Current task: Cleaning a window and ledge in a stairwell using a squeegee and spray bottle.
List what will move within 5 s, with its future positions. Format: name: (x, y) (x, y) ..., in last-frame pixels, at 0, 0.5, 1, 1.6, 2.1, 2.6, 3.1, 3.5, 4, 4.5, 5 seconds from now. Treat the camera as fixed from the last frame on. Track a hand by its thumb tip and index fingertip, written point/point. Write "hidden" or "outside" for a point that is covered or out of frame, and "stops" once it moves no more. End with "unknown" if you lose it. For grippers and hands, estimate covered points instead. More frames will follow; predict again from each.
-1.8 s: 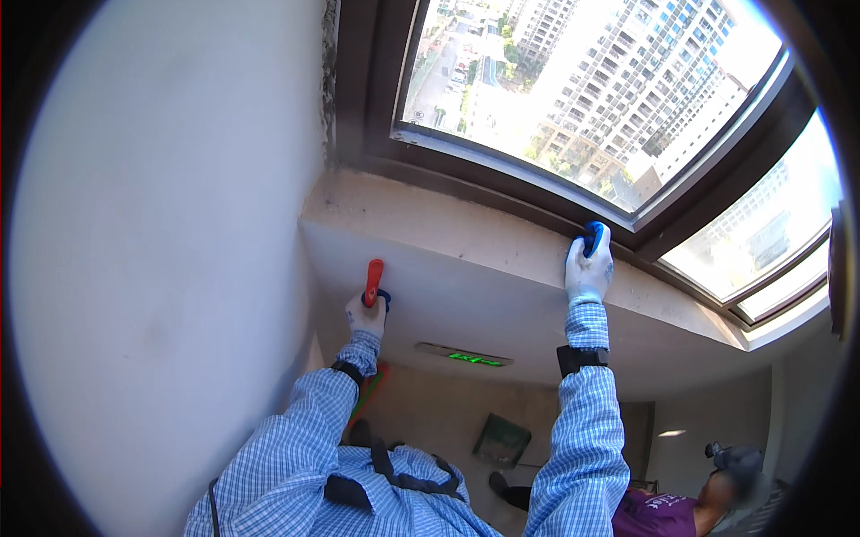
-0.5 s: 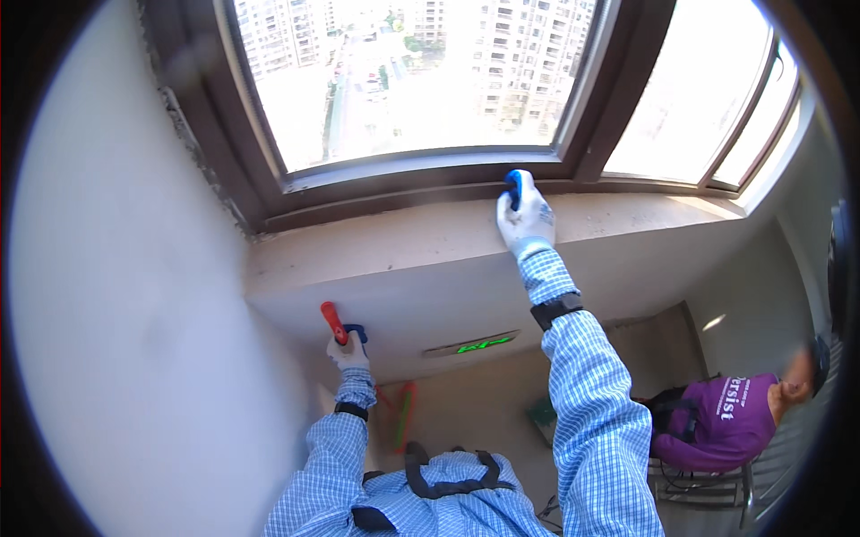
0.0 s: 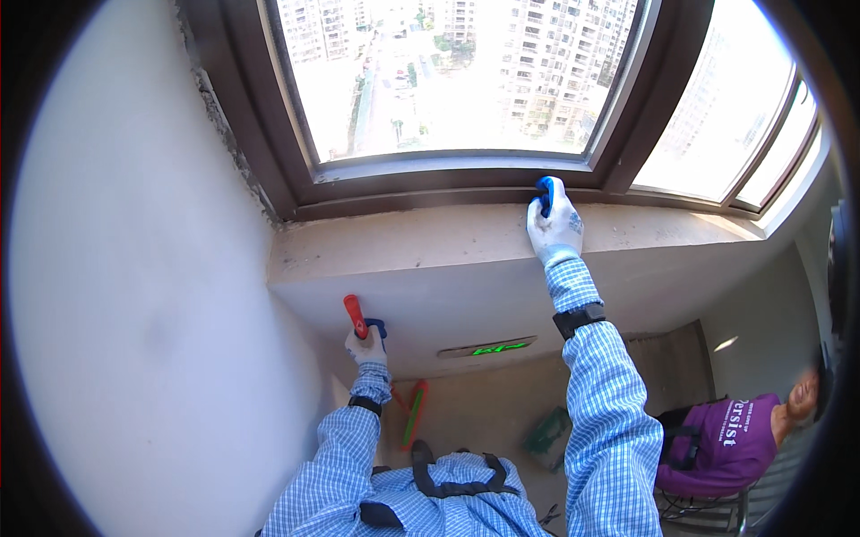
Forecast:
red-handled broom with green and red head: (359, 324) (360, 323) (360, 326) (381, 368) (379, 368) (381, 366) (378, 363) (372, 362) (369, 362) (382, 372) (354, 323)
left hand: (371, 326)/(375, 324) (372, 325)/(375, 323) (371, 326)/(374, 324) (358, 318)/(362, 316) (356, 321)/(362, 319) (360, 320)/(366, 321) (357, 316)/(358, 314) (352, 314)/(355, 312) (349, 315)/(353, 316) (359, 318)/(361, 317) (366, 323)/(369, 321)
right hand: (538, 199)/(544, 183) (538, 199)/(544, 183) (540, 200)/(547, 184) (532, 194)/(544, 180) (529, 193)/(539, 179) (532, 194)/(541, 181) (525, 189)/(534, 175) (519, 193)/(528, 181) (517, 189)/(527, 176) (525, 191)/(533, 177) (529, 194)/(533, 179)

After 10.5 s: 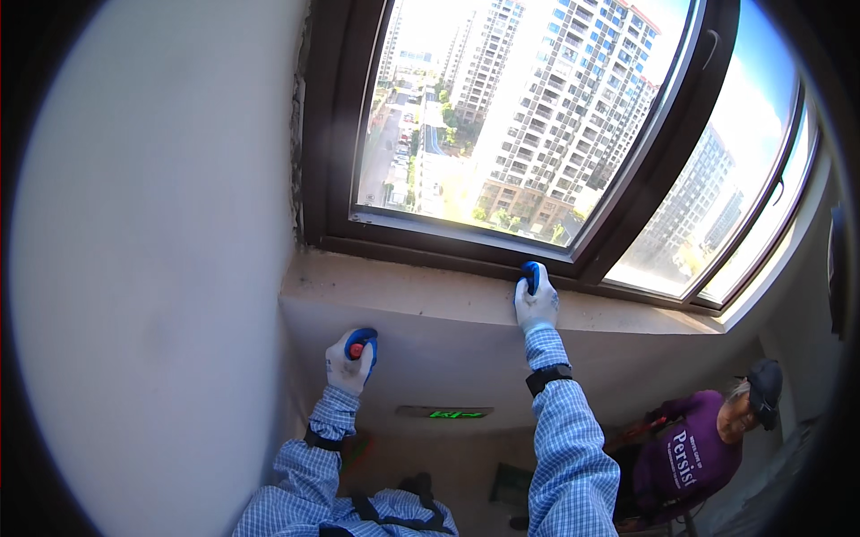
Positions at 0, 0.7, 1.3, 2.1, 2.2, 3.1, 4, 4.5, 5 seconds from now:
red-handled broom with green and red head: (356, 352) (349, 395) (372, 397) (371, 390) (373, 394) (312, 395) (266, 467) (266, 479) (299, 498)
left hand: (368, 342)/(368, 334) (342, 309)/(342, 308) (380, 336)/(381, 338) (365, 339)/(371, 346) (375, 338)/(379, 344) (333, 307)/(329, 324) (229, 449)/(230, 453) (243, 476)/(244, 477) (286, 506)/(283, 509)
right hand: (524, 279)/(529, 267) (524, 269)/(531, 260) (510, 261)/(516, 252) (538, 257)/(545, 246) (544, 254)/(554, 239) (371, 402)/(352, 387) (300, 447)/(282, 461) (278, 451)/(295, 459) (303, 477)/(313, 481)

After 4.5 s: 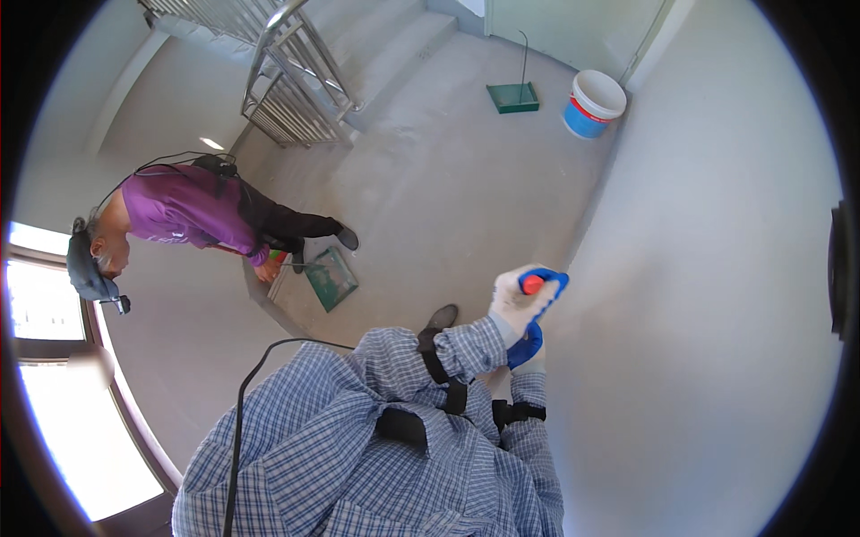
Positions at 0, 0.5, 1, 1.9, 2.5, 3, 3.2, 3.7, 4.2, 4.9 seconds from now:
red-handled broom with green and red head: (532, 286) (499, 275) (485, 267) (477, 314) (470, 348) (493, 281) (475, 285) (469, 266) (454, 279) (480, 278)
left hand: (550, 282)/(549, 282) (503, 264)/(506, 259) (473, 244)/(476, 240) (506, 289)/(521, 276) (481, 275)/(500, 265) (460, 264)/(476, 260) (440, 289)/(457, 292) (484, 292)/(484, 292) (456, 272)/(457, 274) (460, 298)/(469, 298)
right hand: (527, 318)/(510, 315) (500, 298)/(491, 296) (498, 259)/(490, 258) (493, 285)/(484, 279) (495, 306)/(487, 302) (476, 269)/(467, 266) (463, 281)/(456, 278) (491, 309)/(485, 307) (503, 305)/(495, 305) (488, 307)/(483, 302)

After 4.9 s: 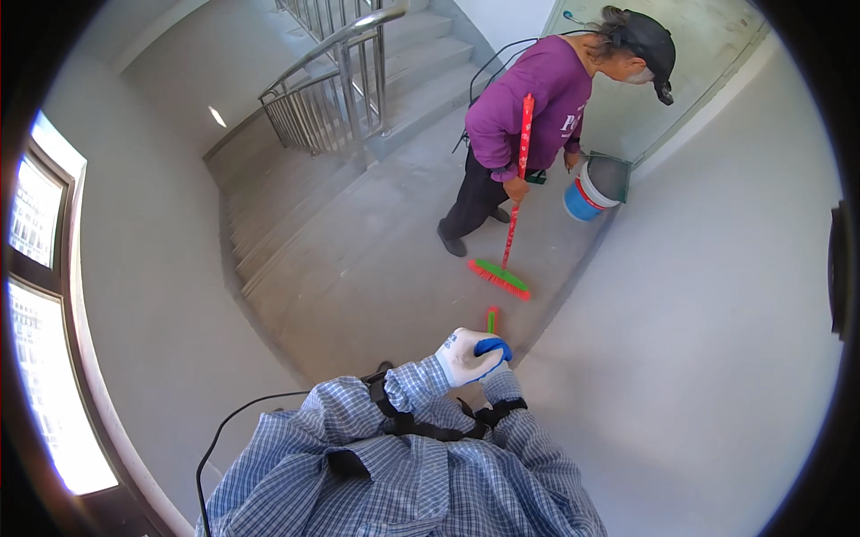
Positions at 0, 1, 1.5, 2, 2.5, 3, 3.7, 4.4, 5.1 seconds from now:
red-handled broom with green and red head: (492, 330) (479, 361) (483, 369) (501, 345) (500, 350) (493, 332) (480, 327) (501, 344) (515, 353)
left hand: (497, 353)/(502, 354) (503, 320)/(500, 323) (512, 333)/(517, 334) (497, 348)/(506, 351) (494, 351)/(503, 351) (497, 349)/(508, 351) (508, 354)/(510, 353) (502, 344)/(512, 346) (522, 347)/(534, 348)
right hand: (480, 353)/(474, 347) (482, 364)/(487, 354) (480, 380)/(484, 367) (455, 351)/(467, 336) (455, 347)/(461, 338) (476, 353)/(476, 347) (496, 363)/(494, 357) (466, 358)/(481, 344) (486, 326)/(478, 315)

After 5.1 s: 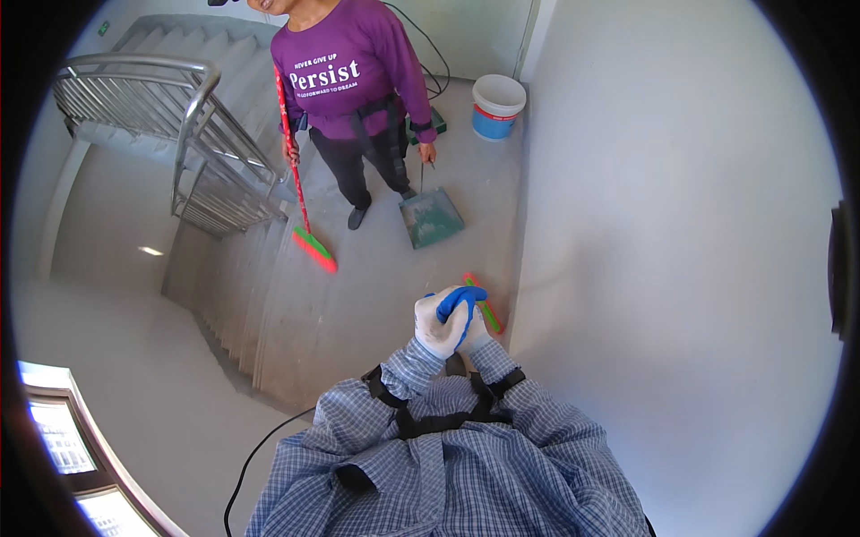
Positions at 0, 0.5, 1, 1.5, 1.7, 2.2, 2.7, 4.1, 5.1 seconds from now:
red-handled broom with green and red head: (482, 306) (479, 304) (485, 299) (502, 287) (505, 285) (513, 277) (512, 280) (389, 307) (310, 423)
left hand: (464, 305)/(478, 297) (448, 308)/(459, 304) (461, 315)/(473, 305) (410, 323)/(414, 322) (364, 356)/(363, 358) (372, 398)/(375, 400) (369, 381)/(372, 383) (255, 437)/(244, 431) unknown
right hand: (451, 296)/(437, 291) (425, 336)/(428, 330) (434, 333)/(435, 304) (513, 255)/(510, 241) (523, 245)/(524, 229) (536, 219)/(530, 207) (538, 223)/(533, 215) (346, 300)/(339, 301) (318, 431)/(317, 435)

